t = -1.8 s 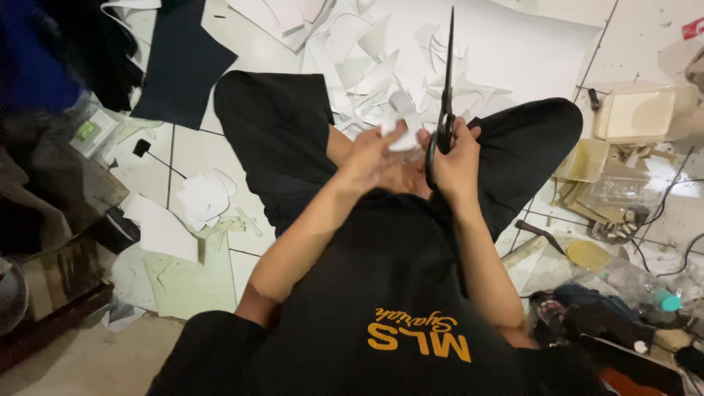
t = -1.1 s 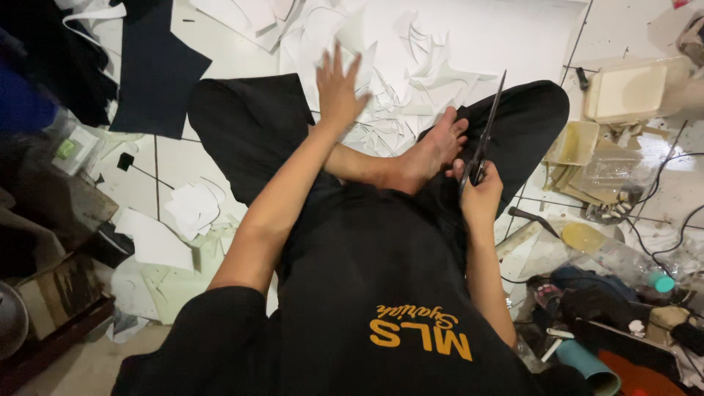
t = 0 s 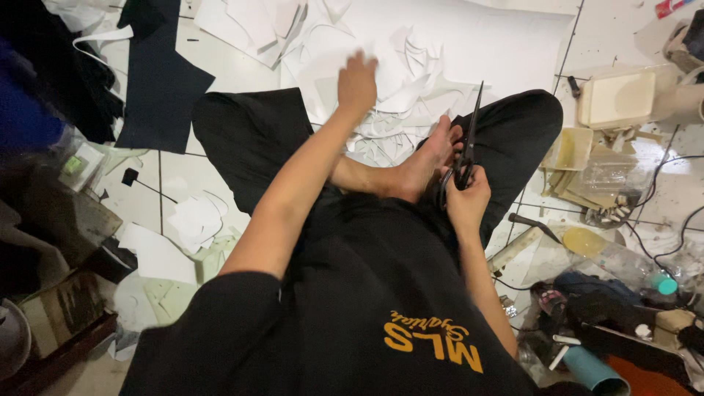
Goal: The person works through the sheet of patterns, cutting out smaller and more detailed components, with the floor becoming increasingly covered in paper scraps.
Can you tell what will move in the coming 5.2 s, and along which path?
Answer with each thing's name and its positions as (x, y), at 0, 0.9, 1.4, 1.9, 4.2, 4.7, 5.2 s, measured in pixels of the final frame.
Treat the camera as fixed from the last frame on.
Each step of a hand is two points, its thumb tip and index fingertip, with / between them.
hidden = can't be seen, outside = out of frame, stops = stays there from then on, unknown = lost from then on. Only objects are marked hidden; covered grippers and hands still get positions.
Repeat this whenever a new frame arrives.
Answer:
large black scissors: (468, 154) (468, 159) (504, 180) hidden (505, 224) (560, 174) (570, 239)
large white pattern sheet: (451, 57) (470, 57) (466, 109) (462, 172) (572, 143) (438, 117) (457, 136)
left hand: (379, 91)/(375, 68) (425, 26)/(405, 29) unknown
right hand: (449, 174)/(459, 182) (448, 184)/(461, 191) (470, 192)/(473, 194) (581, 169)/(554, 126) (542, 187)/(540, 149) (542, 165)/(547, 158) (522, 219)/(524, 212)

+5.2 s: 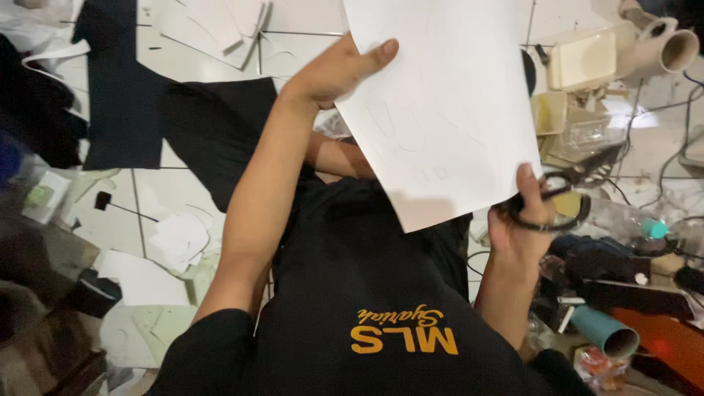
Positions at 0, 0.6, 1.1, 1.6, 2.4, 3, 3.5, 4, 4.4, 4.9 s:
large black scissors: (572, 185) (540, 166) (498, 209) (498, 185) (502, 183) (494, 189) (488, 193) (485, 179) (471, 182) (457, 175)
large white pattern sheet: (445, 93) (441, 86) (462, 91) (455, 103) (454, 106) (448, 111) (446, 112) (440, 115) (435, 112) (416, 108)
left hand: (400, 52)/(402, 63) (420, 145)/(413, 117) (441, 129)/(446, 97) (436, 137)/(440, 106) (438, 141)/(443, 109) (429, 148)/(435, 117) (428, 151)/(434, 130) (423, 157)/(429, 129) (410, 126)/(405, 111) (392, 127)/(388, 107)
right hand: (521, 173)/(521, 168) (519, 166)/(509, 178) (505, 232)/(469, 223) (509, 207)/(474, 215) (510, 210)/(476, 212) (505, 216)/(474, 225) (486, 217)/(479, 238) (484, 191)/(468, 221) (489, 203)/(462, 233) (506, 200)/(447, 217)

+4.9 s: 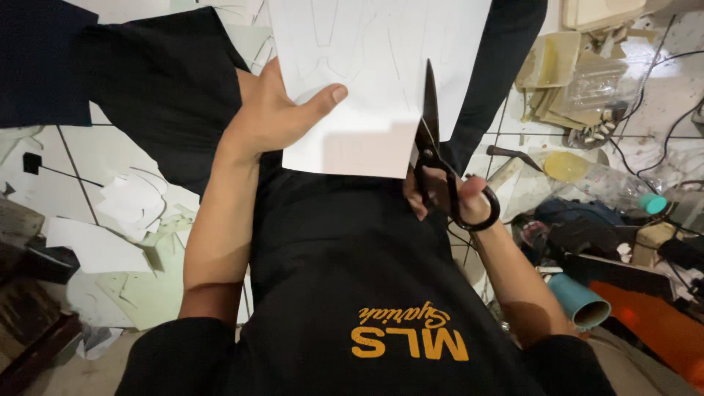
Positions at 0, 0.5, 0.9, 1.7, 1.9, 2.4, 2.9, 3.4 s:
large black scissors: (430, 152) (432, 149) (427, 141) (421, 145) (417, 142) (411, 140) (381, 75) (379, 126)
large white pattern sheet: (376, 66) (372, 56) (372, 53) (373, 39) (369, 36) (374, 32) (377, 17) (387, 1)
left hand: (343, 93)/(341, 62) (341, 88)/(336, 52) (337, 88)/(333, 61) (334, 91)/(337, 45) (334, 101)/(337, 54) (326, 108)/(330, 59) (331, 132)/(334, 88) (322, 66)/outside
right hand: (484, 190)/(417, 199) (472, 198)/(414, 181) (468, 191)/(413, 178) (435, 188)/(421, 189) (435, 192)/(417, 189) (425, 182)/(410, 182) (408, 178)/(386, 178) (413, 154)/(363, 188)

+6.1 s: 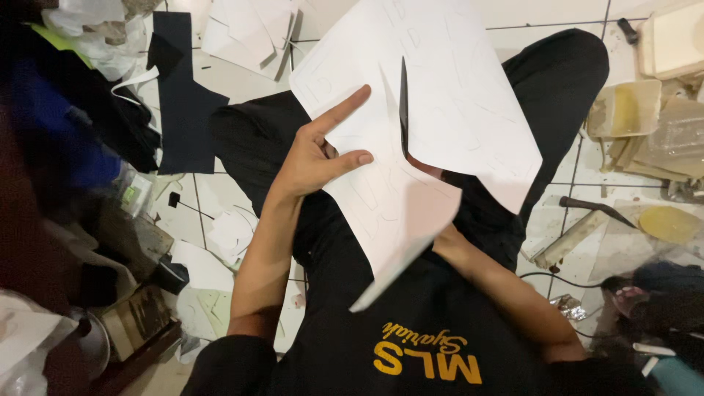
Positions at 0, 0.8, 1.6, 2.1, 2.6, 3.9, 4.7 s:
large black scissors: (406, 132) (392, 156) (360, 151) (366, 121) (361, 124) (422, 186) (384, 189)
large white pattern sheet: (412, 105) (401, 95) (376, 86) (399, 96) (393, 98) (266, 69) (266, 69)
cut white pattern piece: hidden hidden hidden hidden (300, 161) (320, 177) (317, 186)
left hand: (373, 161)/(367, 101) (336, 111)/(323, 68) (299, 101)/(290, 52) (304, 126)/(301, 75) (301, 131)/(294, 79) (334, 201)/(312, 145) (327, 214)/(315, 149)
right hand: (414, 180)/(391, 168) (403, 176)/(396, 222) (400, 166)/(348, 168) (401, 148)/(351, 144) (380, 171)/(372, 174) (470, 152)/(484, 111) (383, 261)/(399, 179)

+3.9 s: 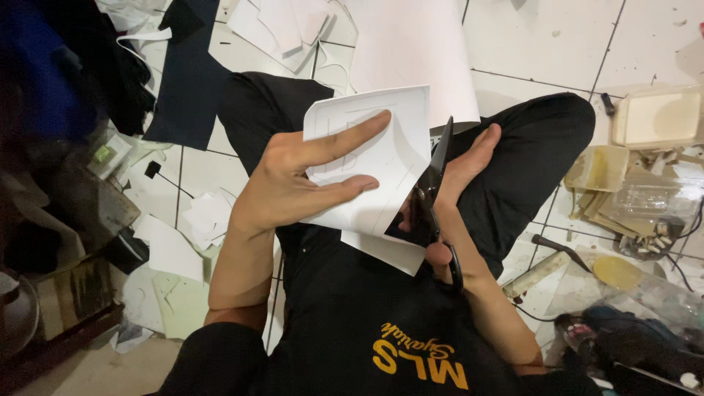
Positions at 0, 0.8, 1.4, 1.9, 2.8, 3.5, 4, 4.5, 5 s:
large black scissors: (431, 198) (425, 184) (520, 88) (514, 95) (424, 180) (429, 177) (442, 172) (491, 121) (461, 159)
cut white pattern piece: (374, 160) (367, 169) (385, 173) (373, 127) (351, 114) (346, 111) (367, 118) (393, 135) (364, 89)
left hand: (379, 187)/(378, 127) (368, 198)/(376, 132) (344, 172)/(359, 183) (389, 204)/(383, 127) (391, 142)/(385, 133) (406, 131)/(365, 86) (415, 147)/(383, 95) (384, 166)/(387, 134) (342, 73)/(326, 79)
right hand: (488, 171)/(496, 140) (426, 248)/(431, 181) (422, 195)/(452, 147) (417, 144)/(443, 129) (418, 249)/(392, 205) (421, 245)/(412, 234) (427, 234)/(415, 217) (420, 176)/(441, 165) (432, 195)/(434, 197)

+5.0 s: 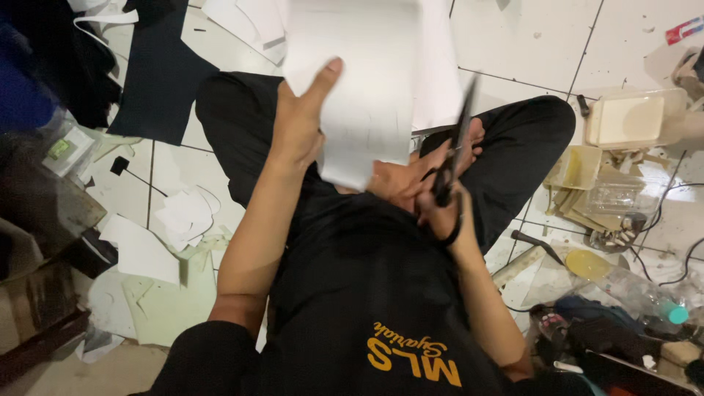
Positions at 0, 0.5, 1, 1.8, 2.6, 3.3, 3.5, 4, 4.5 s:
large black scissors: (452, 160) (503, 103) (521, 115) (434, 197) (436, 201) (440, 196) (438, 193) (421, 208) (427, 204)
cut white pattern piece: (357, 88) (396, 112) (396, 111) (386, 92) (389, 73) (399, 92) (398, 92) (372, 111) (405, 121)
left hand: (338, 71)/(316, 75) (384, 143)/(355, 88) (402, 144)/(396, 84) (400, 137)/(373, 56) (403, 155)/(380, 66) (410, 168)/(390, 82) (411, 168)/(391, 82) (378, 158)/(383, 76) (390, 176)/(411, 89)
right hand: (423, 195)/(425, 197) (445, 124)/(462, 120) (475, 119)/(465, 146) (436, 257)/(408, 202) (445, 258)/(422, 240) (443, 255)/(421, 235) (437, 252)/(425, 241) (445, 269)/(400, 241) (455, 263)/(413, 241)

